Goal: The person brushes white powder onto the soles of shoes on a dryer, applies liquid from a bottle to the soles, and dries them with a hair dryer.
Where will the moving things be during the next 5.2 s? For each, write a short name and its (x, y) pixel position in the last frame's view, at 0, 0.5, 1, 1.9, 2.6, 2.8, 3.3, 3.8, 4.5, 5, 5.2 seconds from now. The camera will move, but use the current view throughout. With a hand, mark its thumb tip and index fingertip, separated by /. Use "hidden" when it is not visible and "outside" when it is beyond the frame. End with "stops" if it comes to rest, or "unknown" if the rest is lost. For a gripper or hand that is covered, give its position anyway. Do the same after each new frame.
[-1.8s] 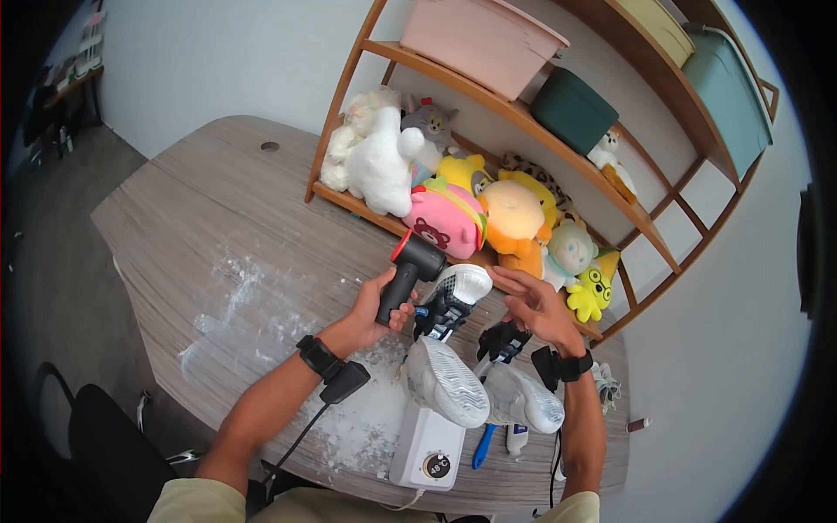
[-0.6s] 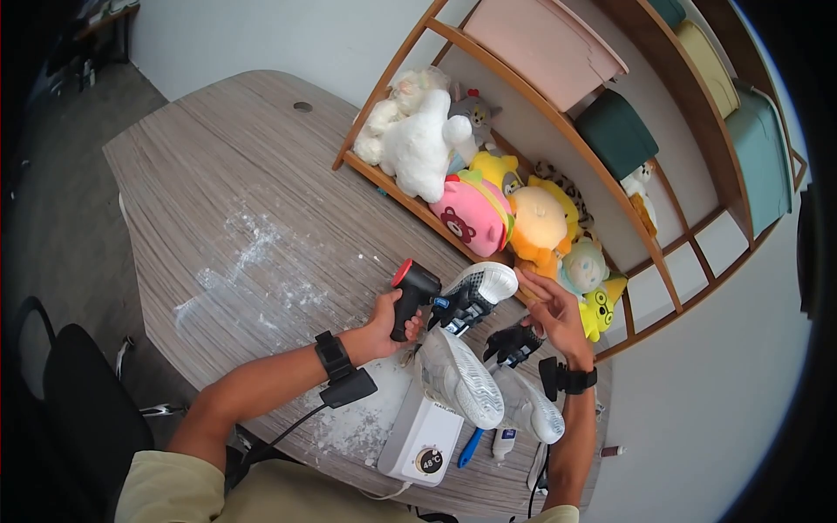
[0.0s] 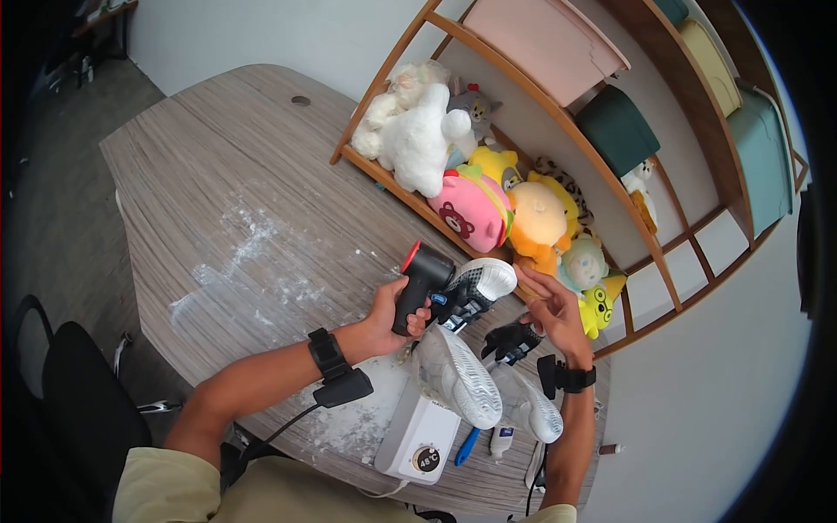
black and red hair dryer: (421, 278) (410, 289) (422, 276) (462, 271) (499, 300) (495, 314) (497, 309) (495, 308) (499, 310) (486, 268) (472, 255)
left hand: (407, 275)/(424, 301) (399, 285)/(417, 306) (409, 275)/(425, 299) (445, 269)/(462, 298) (479, 313)/(479, 289) (470, 326)/(480, 297) (476, 320)/(481, 294) (474, 319)/(481, 291) (477, 318)/(481, 291) (467, 265)/(460, 288) (450, 249)/(454, 281)

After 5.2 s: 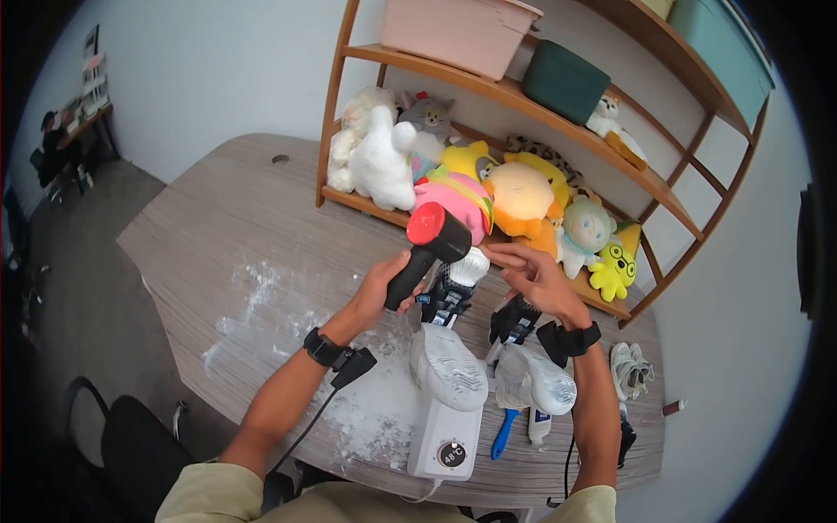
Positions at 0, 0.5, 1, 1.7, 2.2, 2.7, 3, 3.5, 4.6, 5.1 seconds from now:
black and red hair dryer: (429, 247) (406, 266) (394, 308) (398, 289) (393, 311) (400, 282) (395, 302) (395, 307) (460, 269) (458, 296)
left hand: (404, 247)/(422, 275) (385, 269)/(411, 296) (376, 307)/(395, 333) (381, 288)/(403, 314) (379, 309)/(399, 329) (384, 281)/(405, 304) (382, 301)/(401, 321) (382, 305)/(402, 323) (445, 289)/(438, 292) (433, 315)/(422, 303)

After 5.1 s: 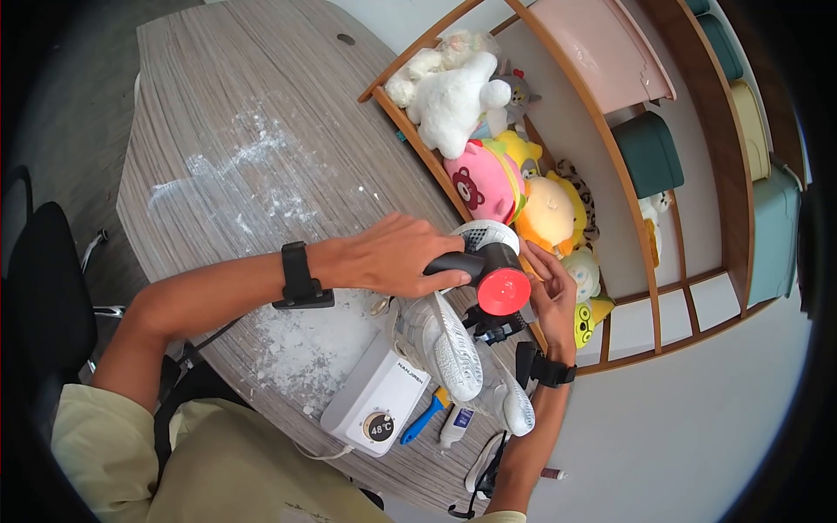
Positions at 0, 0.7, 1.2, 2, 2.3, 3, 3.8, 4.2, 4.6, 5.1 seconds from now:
black and red hair dryer: (490, 273) (439, 208) (401, 240) (396, 244) (387, 251) (475, 212) (503, 255) (487, 273) (466, 206) (454, 205)
left hand: (456, 278)/(446, 258) (419, 197)/(425, 241) (382, 230)/(392, 269) (381, 234)/(395, 269) (372, 243)/(385, 276) (454, 208)/(451, 254) (472, 270)/(472, 244) (454, 282)/(456, 258) (448, 200)/(450, 240) (431, 199)/(445, 239)

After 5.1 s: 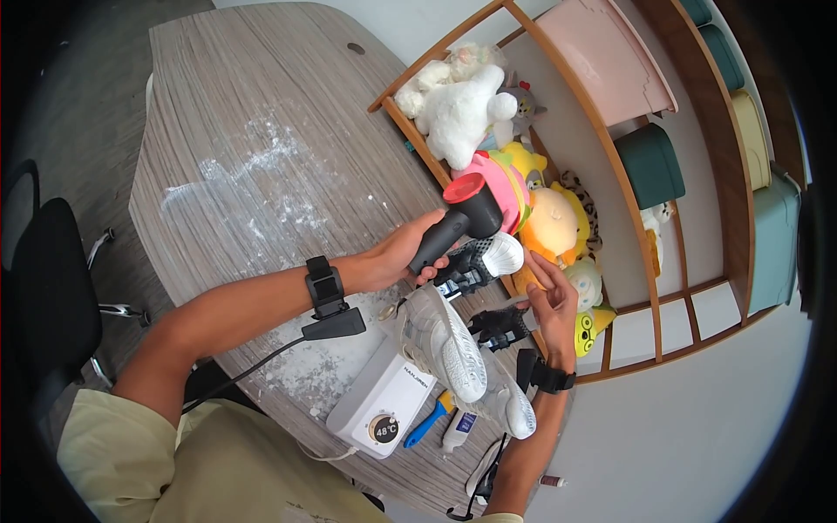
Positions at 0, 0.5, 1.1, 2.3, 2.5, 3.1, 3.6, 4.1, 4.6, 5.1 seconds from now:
black and red hair dryer: (462, 216) (431, 231) (414, 245) (398, 261) (402, 255) (444, 227) (496, 223) (488, 255) (503, 264) (493, 278)
left hand: (439, 209)/(452, 248) (415, 224)/(425, 260) (397, 241)/(407, 274) (385, 256)/(398, 280) (390, 249)/(402, 276) (425, 218)/(435, 257) (478, 219)/(471, 255) (472, 258)/(463, 260) (482, 274)/(483, 254) (470, 285)/(473, 263)

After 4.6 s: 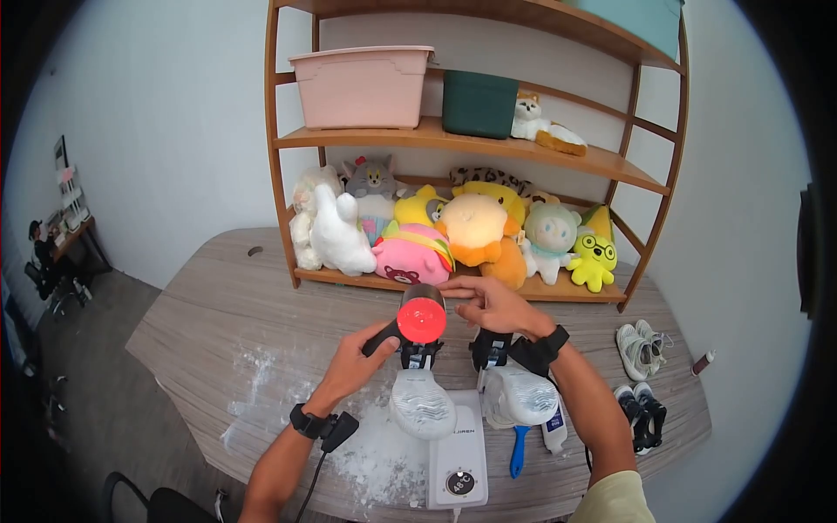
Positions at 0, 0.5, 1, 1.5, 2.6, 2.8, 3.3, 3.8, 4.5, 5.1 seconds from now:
black and red hair dryer: (413, 320) (418, 334) (373, 312) (372, 330) (514, 269) (549, 279) (547, 307) (548, 301) (525, 351) (524, 353)
left hand: (398, 343)/(399, 326) (400, 356)/(399, 337) (351, 320)/(385, 338) (353, 337)/(383, 354) (497, 317)/(501, 289) (489, 309)/(494, 293) (481, 319)/(489, 294) (479, 323)/(491, 292) (474, 317)/(501, 293) (469, 316)/(498, 291)
right hand: (464, 312)/(440, 289) (463, 312)/(440, 289) (463, 311)/(439, 288) (463, 311)/(439, 289) (520, 284)/(494, 286) (560, 293)/(528, 300) (562, 315)/(536, 325) (562, 307)/(546, 323) (531, 356)/(518, 361) (529, 358)/(519, 360)

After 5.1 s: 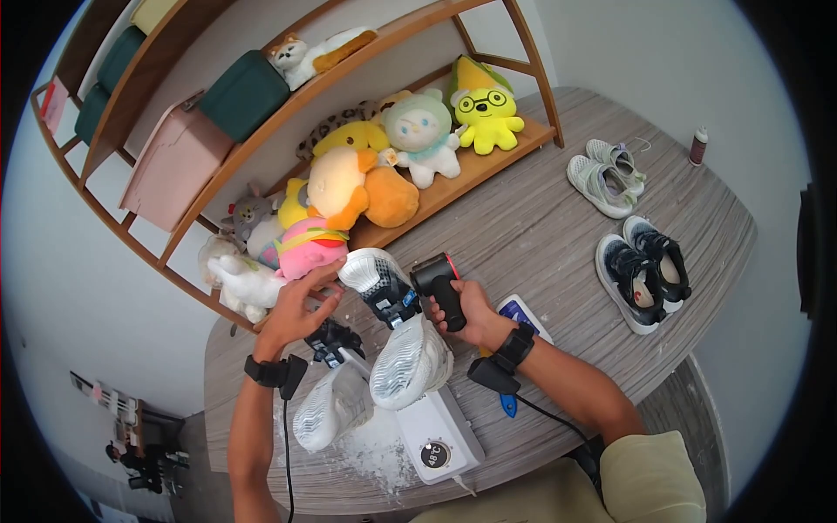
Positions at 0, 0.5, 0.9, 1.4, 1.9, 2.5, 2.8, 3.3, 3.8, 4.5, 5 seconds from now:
black and red hair dryer: (439, 284) (440, 284) (434, 275) (426, 261) (418, 257) (367, 290) (382, 299) (369, 300) (359, 310) (390, 241) (427, 262)
left hand: (332, 301)/(340, 259) (332, 300)/(340, 259) (333, 299)/(343, 259) (331, 299)/(339, 257) (315, 306)/(335, 262) (316, 310)/(334, 264) (314, 307)/(334, 263) (312, 309)/(334, 265) (316, 311)/(334, 265) (312, 305)/(333, 266) (313, 304)/(335, 267)
right hand: (450, 283)/(435, 296) (452, 283)/(434, 297) (447, 275)/(431, 291) (443, 260)/(423, 281) (438, 255)/(412, 273) (388, 303)/(382, 276) (403, 309)/(392, 285) (390, 310)/(378, 284) (380, 318)/(371, 293) (408, 238)/(399, 254) (444, 264)/(423, 281)

